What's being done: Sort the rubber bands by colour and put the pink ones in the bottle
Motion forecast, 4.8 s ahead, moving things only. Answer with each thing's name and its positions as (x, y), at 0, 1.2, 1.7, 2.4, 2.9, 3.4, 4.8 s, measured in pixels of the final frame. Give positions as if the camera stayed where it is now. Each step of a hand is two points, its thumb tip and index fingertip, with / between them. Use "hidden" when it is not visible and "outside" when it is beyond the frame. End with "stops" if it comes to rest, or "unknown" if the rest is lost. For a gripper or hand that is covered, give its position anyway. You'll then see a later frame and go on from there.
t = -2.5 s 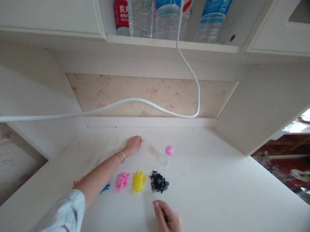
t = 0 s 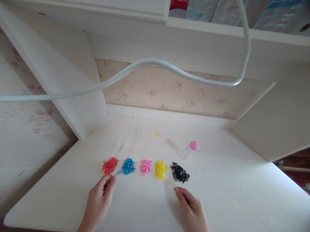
pink rubber band: (160, 134) (158, 143) (149, 160) hidden hidden hidden hidden
yellow rubber band: (157, 135) (157, 135) (157, 135) (157, 135) (157, 135) (160, 133) (160, 151)
left hand: (116, 178)/(113, 187) (116, 175)/(114, 185) (114, 176)/(113, 186) (135, 170)/(135, 173) (155, 138)/(155, 135) (158, 138)/(158, 134) (159, 151)/(159, 154)
right hand: (176, 191)/(174, 191) (158, 143)/(157, 145) (151, 161)/(150, 168) (175, 188)/(174, 187) (173, 186)/(172, 188) (171, 186)/(169, 188) (173, 189)/(169, 189)

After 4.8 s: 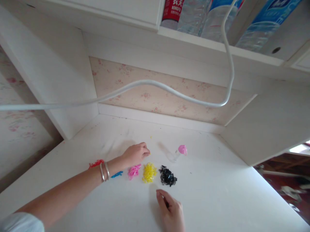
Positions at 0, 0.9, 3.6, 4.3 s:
left hand: (148, 154)/(148, 157) (98, 199)/(102, 196) (107, 195)/(110, 201) (145, 145)/(144, 143)
right hand: (159, 193)/(155, 194) (150, 155)/(149, 155) (149, 142)/(148, 142) (170, 187)/(165, 186)

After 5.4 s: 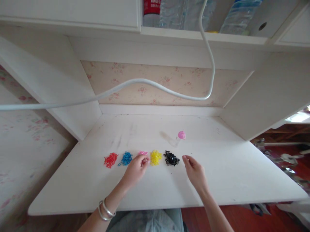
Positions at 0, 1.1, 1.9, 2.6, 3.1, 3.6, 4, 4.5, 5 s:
small clear bottle: (177, 140) (144, 152) (137, 164) (139, 170) (140, 174) (147, 178) (147, 169) (145, 175) (146, 178)
pink bottle cap: (182, 135) (149, 140) (152, 153) (155, 148) (156, 152) (161, 151) (157, 149) (157, 149) (155, 147)
left hand: (148, 160)/(150, 160) (148, 155)/(147, 150) (140, 161)/(144, 161) (139, 149)/(148, 171) (143, 153)/(149, 174) (151, 158)/(162, 176) (140, 151)/(153, 154) (144, 158)/(149, 176) (145, 158)/(154, 162)
right hand: (185, 157)/(182, 158) (143, 138)/(147, 142) (150, 156)/(145, 156) (158, 151)/(166, 160) (165, 155)/(170, 162) (169, 153)/(174, 160) (161, 149)/(171, 159) (161, 150)/(170, 157) (156, 146)/(165, 157)

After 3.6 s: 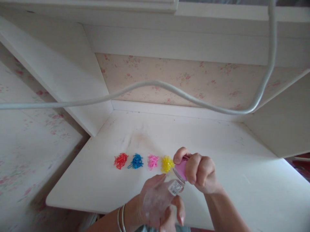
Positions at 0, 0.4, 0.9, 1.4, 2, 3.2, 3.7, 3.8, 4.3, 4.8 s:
small clear bottle: (162, 195) (163, 186) (160, 193) (162, 198) (147, 142) (148, 140) stops
pink bottle cap: (182, 169) (176, 165) (176, 165) (173, 160) (199, 153) (191, 150) stops
pink rubber band: hidden hidden hidden hidden hidden hidden hidden hidden (121, 151) (148, 134)
left hand: (167, 173)/(184, 204) (156, 164)/(170, 169) (159, 172)/(168, 200) (163, 177)/(172, 179) (151, 146)/(148, 136) (110, 158)/(111, 157) (115, 163)/(118, 159) (116, 162)/(119, 158) (118, 154)/(119, 153) (145, 134)/(146, 135)
right hand: (202, 186)/(203, 189) (188, 175)/(197, 185) (188, 176)/(196, 182) (178, 165)/(188, 178) (195, 157)/(198, 148) (188, 151)/(190, 146) (192, 153)/(193, 151) (182, 160)/(182, 157) (156, 186)/(153, 188) (157, 187)/(155, 188)

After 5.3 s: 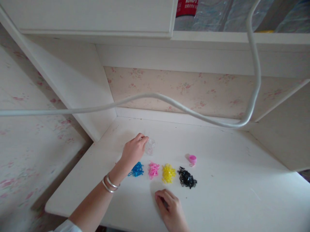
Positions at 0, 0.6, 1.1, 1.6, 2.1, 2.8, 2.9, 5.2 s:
pink rubber band: hidden hidden hidden (137, 160) (146, 148) hidden hidden hidden
left hand: (146, 141)/(149, 141) (112, 175)/(114, 172) (114, 177)/(117, 174) (113, 175)/(115, 173) (112, 175)/(114, 173) (115, 174)/(117, 172) (119, 173)/(121, 171) unknown
right hand: (158, 197)/(155, 200) (132, 172)/(131, 172) (128, 163)/(129, 166) (139, 159)/(139, 164) (149, 148)/(147, 151) (146, 149)/(152, 141) (147, 144)/(152, 135) (155, 175)/(153, 174)

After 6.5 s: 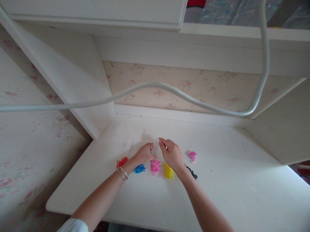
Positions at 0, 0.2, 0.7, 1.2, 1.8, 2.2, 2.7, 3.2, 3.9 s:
pink rubber band: hidden hidden hidden (161, 174) (160, 174) (159, 173) hidden hidden (158, 138)
left hand: (157, 157)/(156, 149) (154, 157)/(153, 145) (153, 172)/(155, 166) (152, 168)/(156, 167) (155, 142)/(158, 140) (155, 142)/(159, 137) (156, 141)/(161, 136) (150, 168)/(154, 167) (149, 175)/(153, 174)
right hand: (162, 142)/(158, 139) (160, 142)/(157, 139) (163, 145)/(160, 143) (164, 182)/(160, 177) (164, 181)/(160, 176) (165, 182)/(160, 176) (164, 179)/(160, 175) (165, 172)/(162, 175) (161, 137)/(159, 139)

